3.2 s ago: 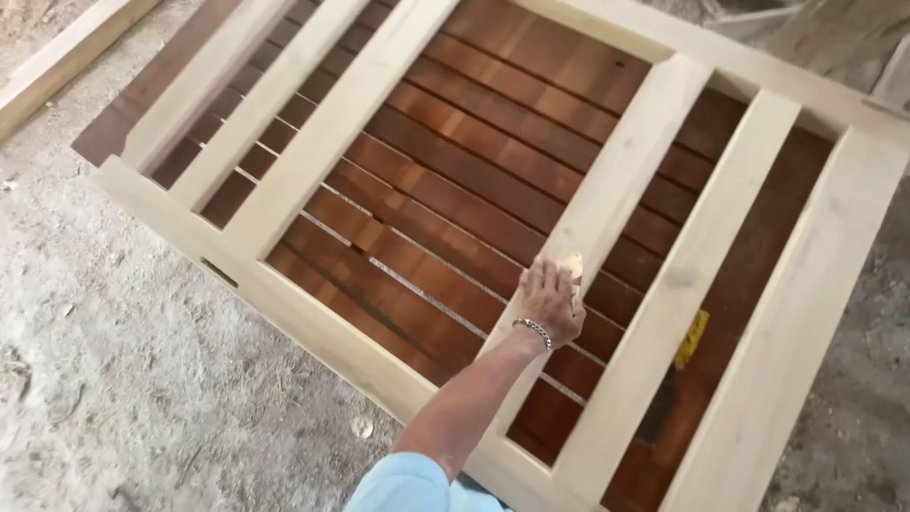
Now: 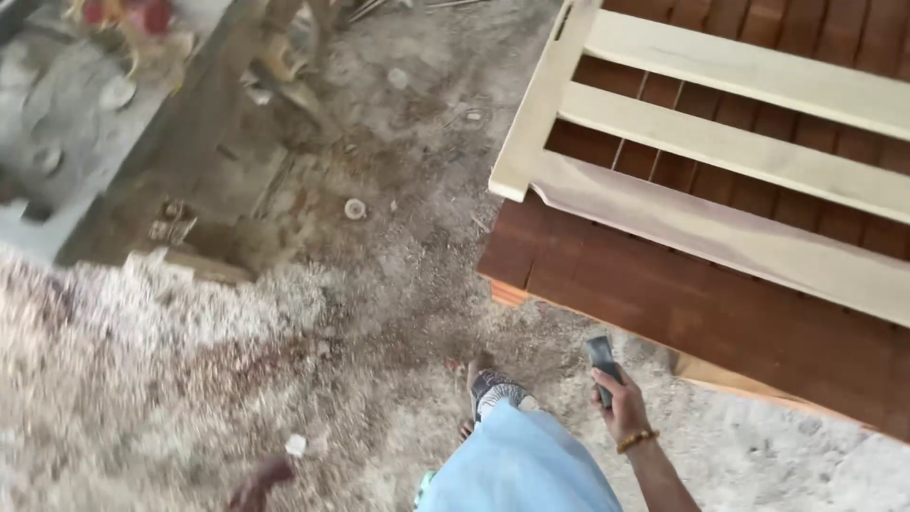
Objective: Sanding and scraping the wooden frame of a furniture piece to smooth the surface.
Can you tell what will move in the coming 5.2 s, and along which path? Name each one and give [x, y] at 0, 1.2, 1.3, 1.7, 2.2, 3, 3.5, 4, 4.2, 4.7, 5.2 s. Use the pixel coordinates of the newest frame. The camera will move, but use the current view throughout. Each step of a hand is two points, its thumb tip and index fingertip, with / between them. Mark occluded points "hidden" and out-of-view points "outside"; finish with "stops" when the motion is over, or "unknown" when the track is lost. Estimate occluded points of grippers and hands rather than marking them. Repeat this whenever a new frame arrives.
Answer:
torn maroon sandpaper piece: [264, 481] [594, 117] [630, 129] [682, 164] [747, 156] [728, 143] [716, 135] stops
folded dark gray sandpaper with greenish backing: [603, 367] [543, 196] [550, 201] [546, 196] [553, 213] [540, 198] [540, 197] [541, 199] [545, 195] [549, 193] [560, 196]
left hand: [233, 446]/[233, 439] [597, 94]/[596, 98] [628, 108]/[625, 110] [715, 151]/[722, 147] [789, 141]/[794, 153] [737, 162]/[750, 166] [672, 221]/[690, 225] [672, 219]/[683, 221] stops
right hand: [595, 376]/[594, 373] [534, 187]/[533, 196] [539, 190]/[534, 199] [548, 177]/[535, 196] [554, 200]/[548, 219] [553, 206]/[549, 216] [549, 200]/[547, 206] [548, 200]/[544, 202] [549, 185]/[546, 198] [551, 180]/[553, 200] [561, 186]/[566, 201]

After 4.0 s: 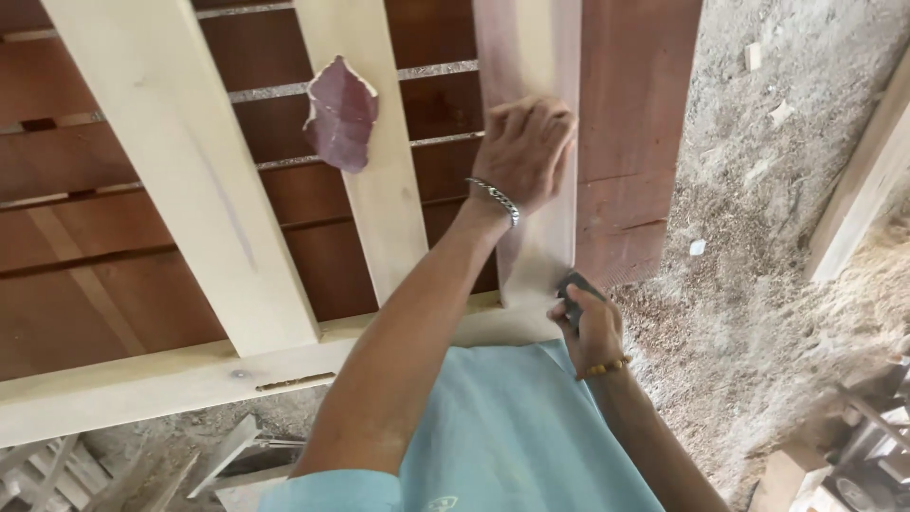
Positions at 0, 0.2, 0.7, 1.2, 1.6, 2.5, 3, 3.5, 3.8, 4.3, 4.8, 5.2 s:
folded dark gray sandpaper with greenish backing: [576, 294] [574, 296] [571, 294] [576, 283] [577, 294] [572, 285] [588, 320] [601, 284] [590, 282] [574, 280] [572, 287] [570, 293]
right hand: [575, 288]/[569, 284] [565, 303]/[563, 285] [561, 305]/[563, 277] [567, 292]/[565, 267] [578, 293]/[568, 294] [579, 310]/[571, 300] [597, 322]/[594, 300] [578, 304]/[584, 276] [492, 369]/[514, 323] [570, 299]/[561, 293] [566, 302]/[554, 297] [568, 298]/[560, 289]

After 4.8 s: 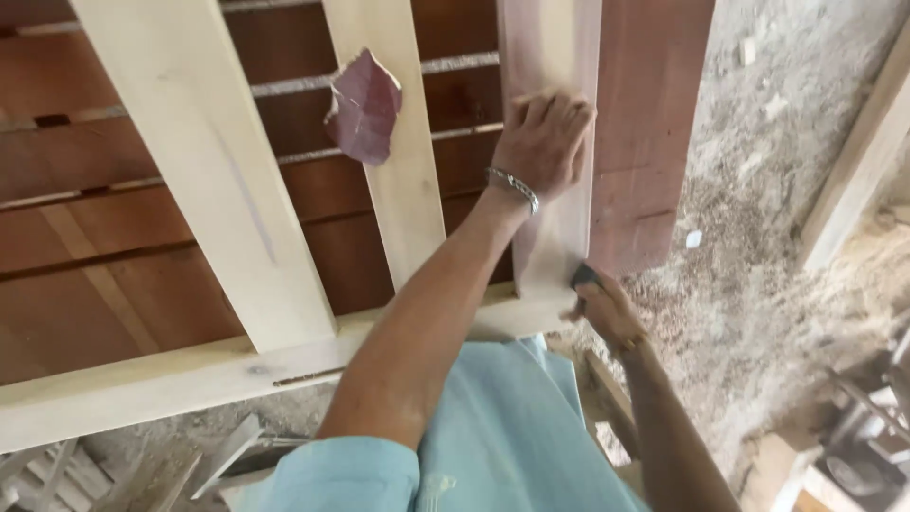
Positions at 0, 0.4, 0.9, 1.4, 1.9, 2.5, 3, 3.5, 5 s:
folded dark gray sandpaper with greenish backing: [584, 277] [583, 283] [580, 269] [663, 320] [715, 302] [609, 258] [611, 270] [598, 284] [754, 291]
left hand: [578, 135]/[585, 109] [578, 131]/[585, 110] [582, 140]/[588, 119] [633, 159]/[633, 139] [720, 317]/[705, 299] [591, 275]/[607, 267] [600, 290]/[601, 281] [593, 290]/[590, 284] [739, 290]/[732, 277]
right hand: [579, 292]/[567, 288] [581, 287]/[572, 279] [573, 291]/[573, 260] [662, 340]/[652, 298] [711, 316]/[706, 310] [687, 306]/[670, 304] [652, 307]/[632, 302] [639, 319]/[618, 314] [823, 298]/[763, 303]

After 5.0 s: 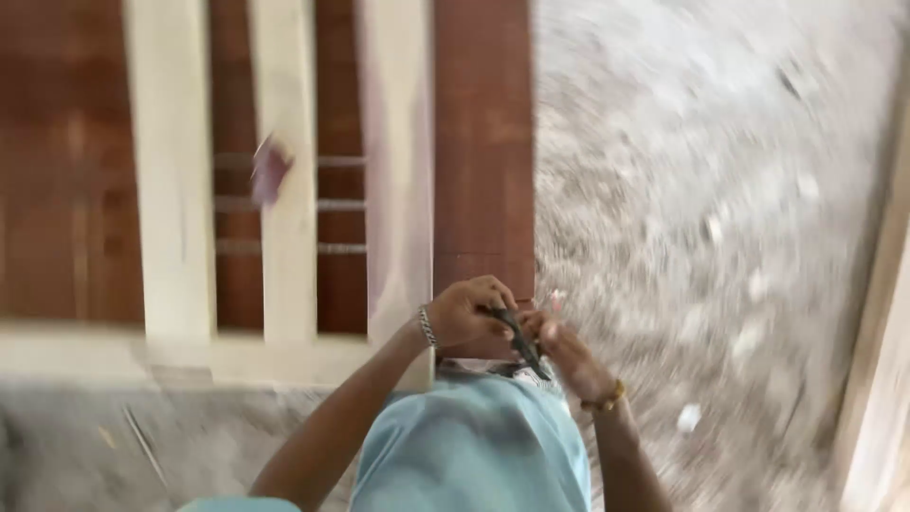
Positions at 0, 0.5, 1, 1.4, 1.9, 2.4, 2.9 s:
folded dark gray sandpaper with greenish backing: [518, 336] [476, 352] [464, 391] [435, 345] [427, 329] [423, 343] [421, 343]
left hand: [514, 339]/[510, 326] [489, 377]/[465, 371] [465, 374]/[466, 362] [427, 345]/[422, 352] [422, 328]/[418, 352] [414, 324]/[426, 356] [415, 341]/[417, 352]
right hand: [556, 339]/[524, 348] [493, 349]/[485, 312] [513, 405]/[474, 396] [369, 308]/[358, 301] [372, 334]/[362, 317] [370, 331]/[360, 307] [357, 313]/[354, 296]

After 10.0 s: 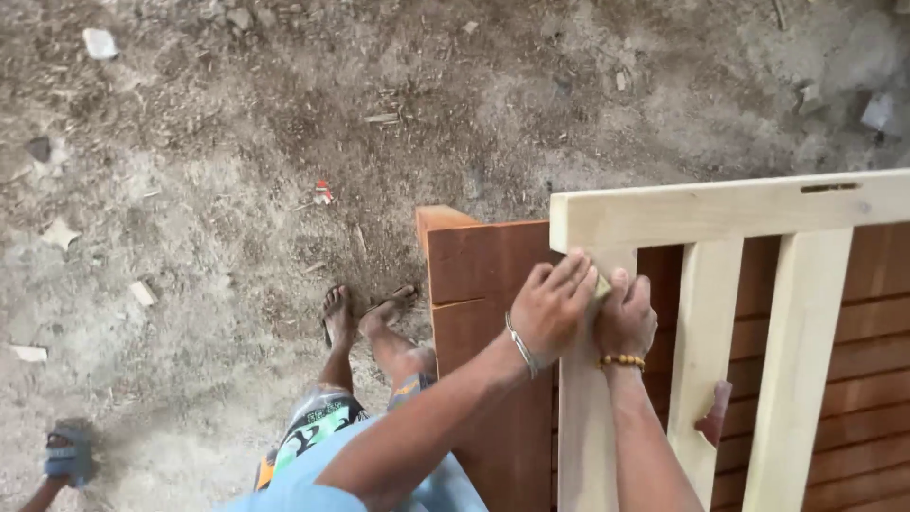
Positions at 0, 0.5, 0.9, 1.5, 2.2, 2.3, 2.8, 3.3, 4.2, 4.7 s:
folded dark gray sandpaper with greenish backing: [596, 286] [574, 286] [565, 293] [576, 274] [555, 295] [553, 286] [569, 297] [574, 287] [567, 298] [513, 324]
left hand: [587, 306]/[593, 277] [581, 298]/[578, 278] [576, 285]/[575, 273] [577, 287]/[577, 275] [569, 294]/[569, 286] [567, 276]/[563, 276] [578, 295]/[578, 275] [581, 294]/[578, 275] [584, 290]/[582, 281] [530, 313]/[525, 317]
right hand: [623, 274]/[621, 296] [630, 272]/[629, 295] [623, 276]/[623, 297] [624, 273]/[625, 295] [621, 266]/[624, 284] [621, 270]/[617, 293] [621, 269]/[623, 289] [624, 267]/[624, 289] [626, 265]/[627, 280] [655, 303]/[659, 301]

